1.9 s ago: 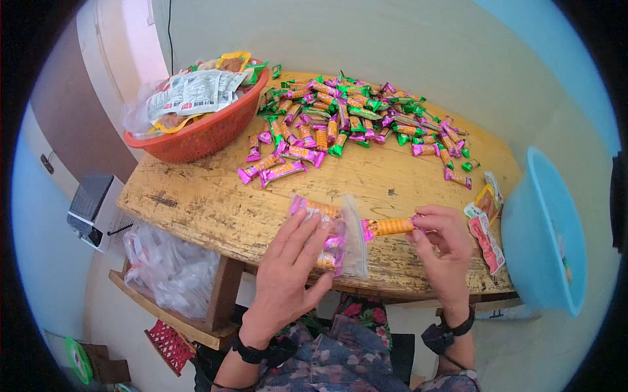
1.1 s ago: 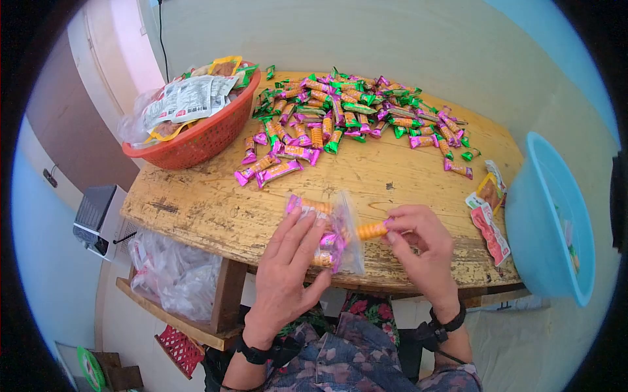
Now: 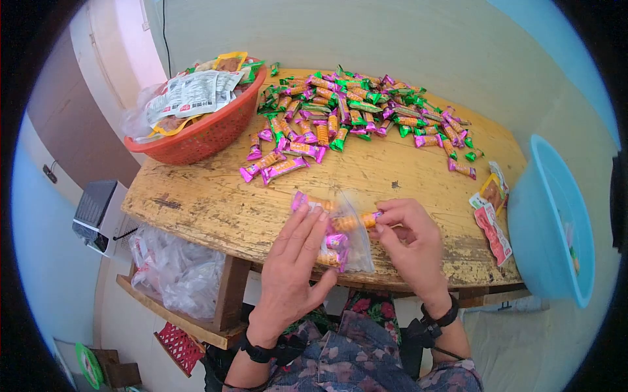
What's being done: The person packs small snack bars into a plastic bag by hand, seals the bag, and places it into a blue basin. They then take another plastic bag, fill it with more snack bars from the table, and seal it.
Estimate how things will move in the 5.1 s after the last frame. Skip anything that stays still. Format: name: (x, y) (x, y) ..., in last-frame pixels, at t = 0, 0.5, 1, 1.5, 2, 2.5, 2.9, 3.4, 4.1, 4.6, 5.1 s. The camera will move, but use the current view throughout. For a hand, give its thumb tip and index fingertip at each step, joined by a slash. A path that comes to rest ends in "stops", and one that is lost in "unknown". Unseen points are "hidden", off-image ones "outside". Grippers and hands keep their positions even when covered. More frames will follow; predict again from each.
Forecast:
clear zip bag of pink snack bars: (336, 232) (337, 232) (328, 231) (328, 230) (325, 231) (329, 232) (355, 229) (346, 238) (348, 239) (337, 237) (342, 240)
pink and orange snack bar: (353, 221) (349, 222) (331, 226) hidden hidden hidden hidden hidden hidden hidden hidden
pink and orange snack bar: (285, 169) (285, 169) (285, 169) (285, 169) (285, 170) (381, 179) (402, 223) (398, 230) hidden hidden hidden
left hand: (327, 268)/(327, 214) (328, 268)/(326, 214) (328, 269)/(326, 214) (332, 269)/(327, 218) (332, 270)/(327, 221) (341, 277)/(325, 218) (370, 243)/(359, 212) (344, 222)/(338, 220) (367, 236)/(367, 229) (366, 243)/(369, 234) (355, 288)/(352, 233)
right hand: (381, 226)/(382, 219) (376, 229)/(378, 221) (353, 238)/(346, 221) (358, 184)/(346, 175) (301, 173)/(289, 158) (391, 206)/(395, 185) (414, 245)/(418, 227) (412, 249)/(415, 232) (372, 240)/(377, 219) (360, 230)/(368, 200) (380, 226)/(379, 213)

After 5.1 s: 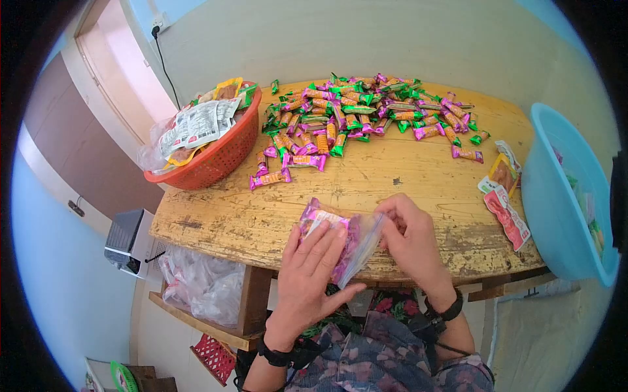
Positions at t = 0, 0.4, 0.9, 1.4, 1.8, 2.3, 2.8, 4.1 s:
clear zip bag of pink snack bars: (341, 241) (346, 248) (335, 213) (346, 216) (344, 209) (350, 210) (347, 213) (332, 222)
left hand: (360, 286)/(347, 233) (341, 269)/(331, 226) (324, 224)/(310, 183) (348, 249)/(327, 195) (348, 245)/(323, 183) (348, 243)/(335, 196) stops
right hand: (378, 224)/(377, 211) (384, 222)/(369, 208) (376, 199)/(377, 154) (362, 245)/(359, 201) (356, 241)/(359, 197) (362, 236)/(362, 203) (387, 209)/(389, 181) (347, 219)/(348, 204)

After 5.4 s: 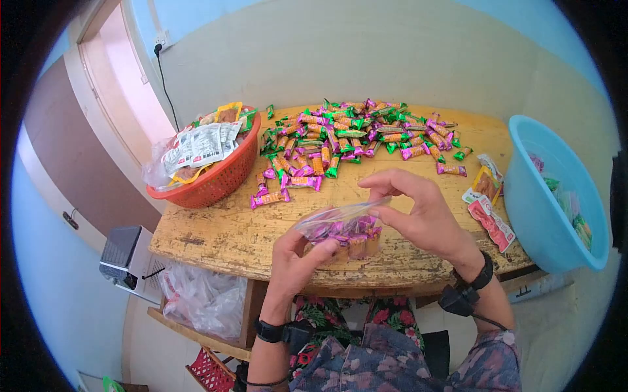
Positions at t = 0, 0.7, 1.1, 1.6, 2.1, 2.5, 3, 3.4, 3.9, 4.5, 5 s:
clear zip bag of pink snack bars: (344, 231) (347, 229) (350, 229) (360, 231) (357, 229) (357, 228) (348, 226) (334, 232) (324, 231) (333, 230) (341, 230)
left hand: (334, 239)/(331, 213) (310, 219)/(320, 209) (320, 221)/(321, 202) (358, 212)/(355, 194) (310, 216)/(303, 210) (325, 219)/(319, 210) (321, 216)/(319, 209) (324, 220)/(320, 211) (319, 219)/(316, 213) (322, 220)/(318, 215) (310, 215)/(309, 209)
right hand: (376, 210)/(365, 181) (380, 199)/(378, 195) (383, 202)/(382, 199) (383, 203)/(380, 199) (394, 200)/(392, 197) (393, 200)/(391, 197) (374, 209)/(376, 193) (334, 224)/(336, 208) (333, 216)/(329, 207) (334, 209)/(333, 192) (382, 211)/(385, 195)

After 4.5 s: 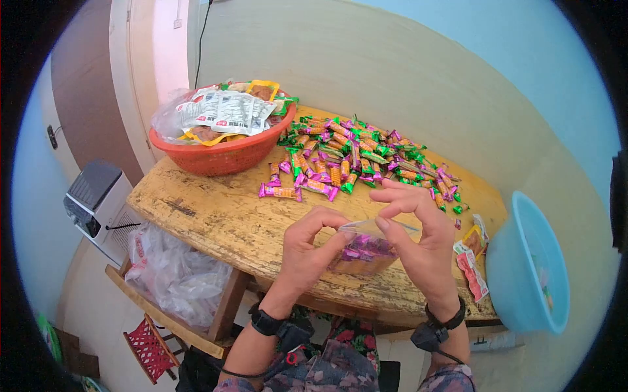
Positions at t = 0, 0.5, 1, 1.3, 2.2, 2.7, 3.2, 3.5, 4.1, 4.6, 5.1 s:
clear zip bag of pink snack bars: (366, 247) (364, 248) (370, 248) (383, 231) (396, 235) (382, 229) (407, 201) (411, 198) (392, 195) (398, 194) (397, 191)
left hand: (350, 233)/(347, 228) (341, 226)/(341, 219) (339, 223)/(341, 216) (349, 209)/(350, 202) (405, 214)/(399, 204) (359, 206)/(350, 202) (397, 175)/(395, 171) (396, 176)/(394, 173) (395, 184)/(392, 179) (383, 173)/(381, 170) (380, 168)/(379, 165)
right hand: (380, 228)/(386, 213) (405, 241)/(410, 228) (409, 228)/(410, 225) (420, 212)/(422, 210) (420, 216)/(422, 214) (414, 214)/(415, 211) (440, 192)/(440, 192) (444, 188)/(445, 183) (404, 187)/(407, 179) (430, 183)/(433, 179) (432, 182)/(433, 180)

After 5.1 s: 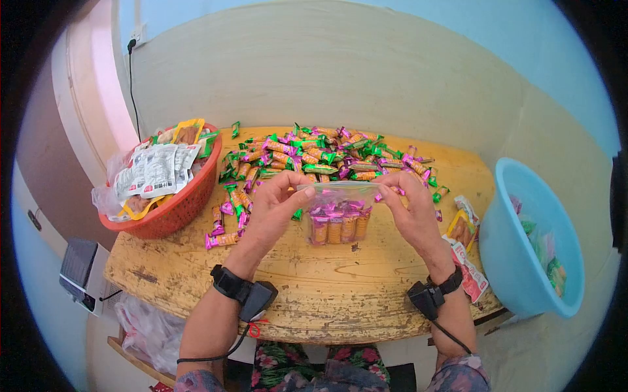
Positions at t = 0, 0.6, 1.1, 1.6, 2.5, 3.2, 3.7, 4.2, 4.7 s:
left hand: (312, 192)/(313, 187) (315, 191)/(322, 189) (313, 187)/(321, 182) (318, 189)/(324, 186) (324, 196)/(327, 188) (340, 213)/(340, 205) (334, 213)/(335, 201) (316, 197)/(317, 193) (320, 198)/(320, 195)
right hand: (384, 189)/(385, 185) (376, 192)/(377, 184) (371, 196)/(364, 191) (373, 194)/(365, 190) (370, 195)/(366, 194) (353, 214)/(356, 200) (363, 207)/(364, 200) (379, 194)/(383, 192) (372, 202)/(379, 201)

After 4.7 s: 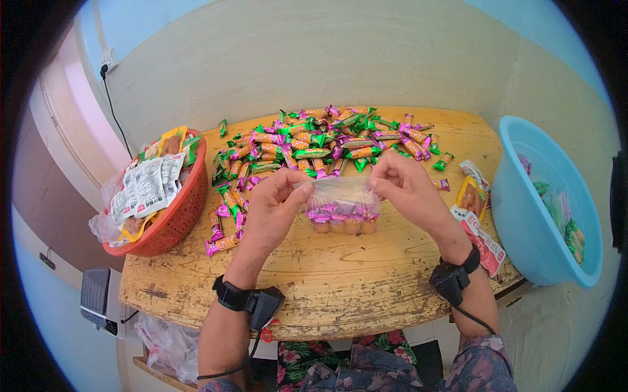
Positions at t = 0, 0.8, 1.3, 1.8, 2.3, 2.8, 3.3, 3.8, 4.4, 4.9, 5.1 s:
clear zip bag of pink snack bars: (342, 206) (347, 212) (337, 218) (442, 230) (574, 213) (557, 231) hidden hidden hidden hidden hidden
empty clear zip bag: hidden hidden hidden hidden hidden hidden hidden hidden hidden (161, 330) (153, 318)
left hand: (310, 186)/(311, 183) (338, 228)/(339, 193) (340, 233)/(338, 183) (345, 250)/(337, 175) (341, 246)/(341, 190) (339, 245)/(342, 198) (341, 223)/(340, 188) (194, 326)/(193, 307) (198, 356)/(192, 342) (128, 322)/(141, 314) (119, 314)/(135, 303)
right hand: (368, 182)/(375, 179) (367, 200)/(362, 196) (349, 231)/(342, 203) (448, 259)/(461, 220) (576, 219)/(583, 209) (560, 250)/(566, 247) (555, 257)/(559, 248) (399, 304)/(395, 301) (391, 301)/(388, 299) stops

